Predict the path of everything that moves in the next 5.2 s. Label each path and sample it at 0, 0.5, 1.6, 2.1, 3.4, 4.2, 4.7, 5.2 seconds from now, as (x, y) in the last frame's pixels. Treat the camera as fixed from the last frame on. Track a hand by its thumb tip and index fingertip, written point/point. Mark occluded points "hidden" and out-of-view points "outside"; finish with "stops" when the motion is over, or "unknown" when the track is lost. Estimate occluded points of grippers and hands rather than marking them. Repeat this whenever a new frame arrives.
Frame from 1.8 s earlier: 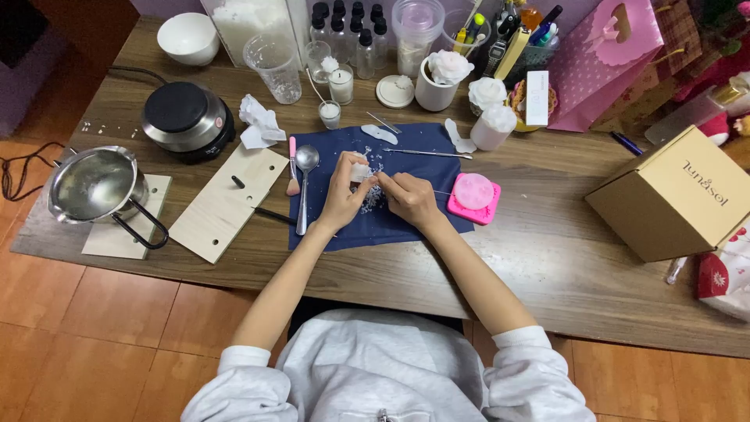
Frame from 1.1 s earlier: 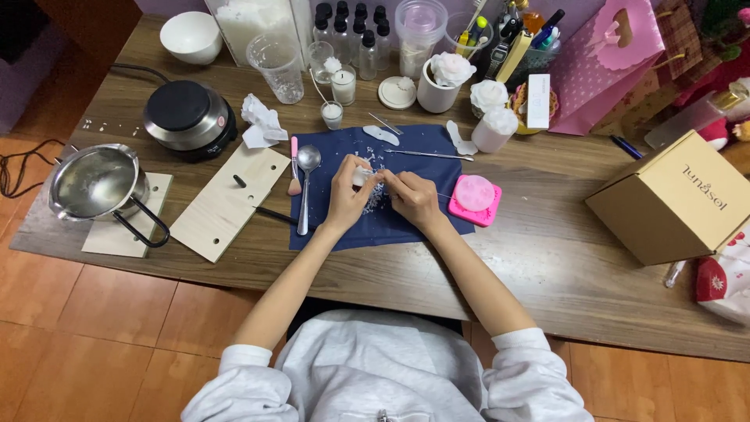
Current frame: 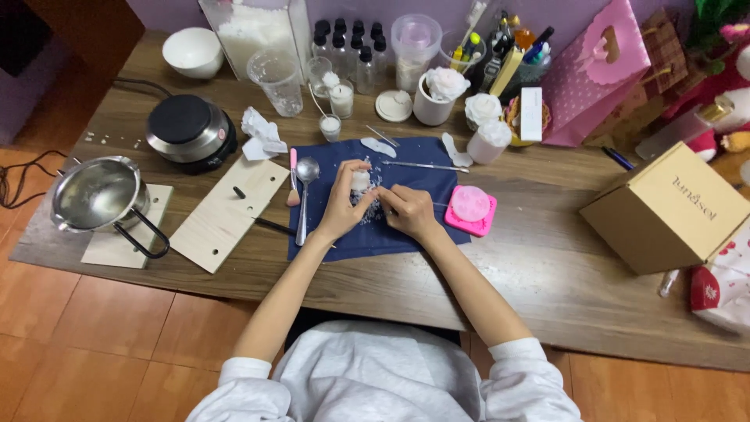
left hand: (376, 188)/(370, 168) (378, 190)/(371, 172) (378, 188)/(369, 188) (377, 191)/(366, 175) (376, 189)/(369, 180) (379, 188)/(369, 191) (380, 192)/(368, 177) (380, 194)/(367, 171)

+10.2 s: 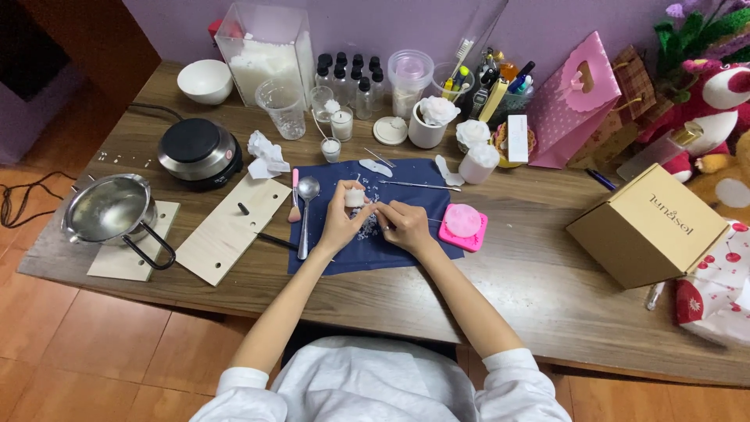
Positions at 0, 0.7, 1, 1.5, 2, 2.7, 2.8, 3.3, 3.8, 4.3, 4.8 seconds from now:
left hand: (376, 204)/(361, 192) (373, 205)/(359, 197) (373, 205)/(358, 197) (375, 203)/(359, 199) (377, 203)/(361, 205) (363, 196)/(345, 183) (364, 202)/(349, 185) (376, 208)/(363, 189) (373, 205)/(364, 191) (375, 203)/(363, 199) (379, 204)/(361, 205)

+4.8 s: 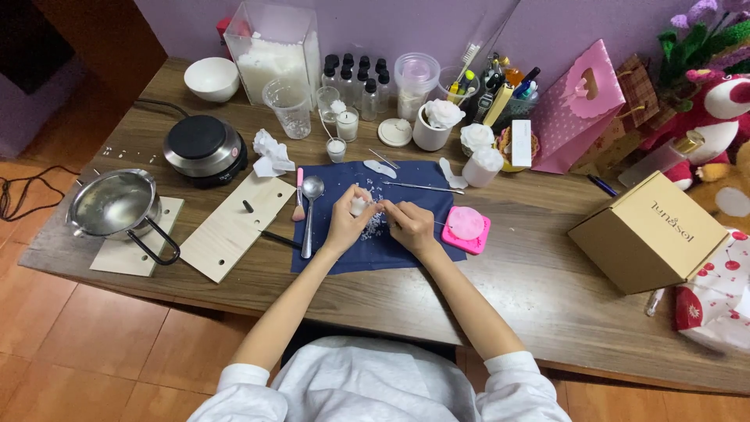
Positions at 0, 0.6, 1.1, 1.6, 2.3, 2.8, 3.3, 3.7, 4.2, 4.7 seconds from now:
small white candle: (357, 206) (362, 200) (362, 202) (361, 202) (362, 202) (360, 203) (360, 202) (360, 202) (359, 203) (349, 193)
left hand: (384, 205)/(366, 205) (379, 204)/(366, 196) (379, 203)/(363, 199) (379, 201)/(366, 198) (378, 203)/(367, 196) (379, 204)/(366, 198) (382, 203)/(368, 199) (383, 204)/(369, 200) (381, 203)/(368, 202) (352, 184)/(353, 188)

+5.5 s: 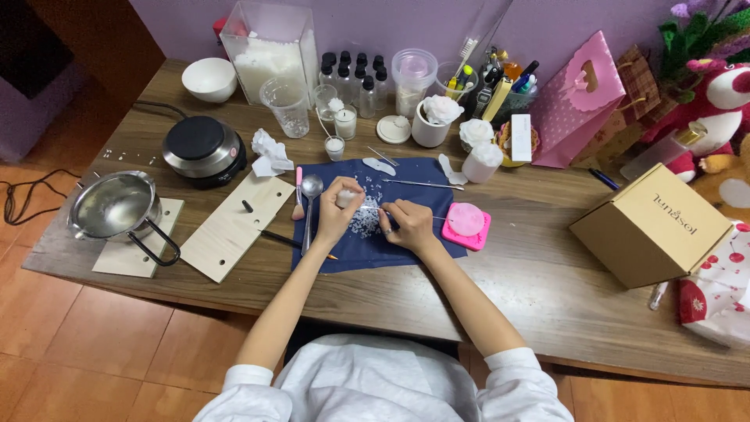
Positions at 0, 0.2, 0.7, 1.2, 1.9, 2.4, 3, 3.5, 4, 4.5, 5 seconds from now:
small white candle: (346, 198) (346, 197) (361, 195) (360, 195) (363, 193) (362, 193) (359, 192) (360, 195) (363, 198) stops
left hand: (364, 192)/(362, 193) (367, 191)/(360, 193) (353, 183)/(364, 191) (366, 197)/(366, 190) (363, 196)/(378, 183) (366, 195)/(369, 191) (362, 192)/(366, 182) (376, 205)/(369, 183) (375, 203)/(368, 191) (374, 201)/(368, 194) (377, 201)/(365, 201)

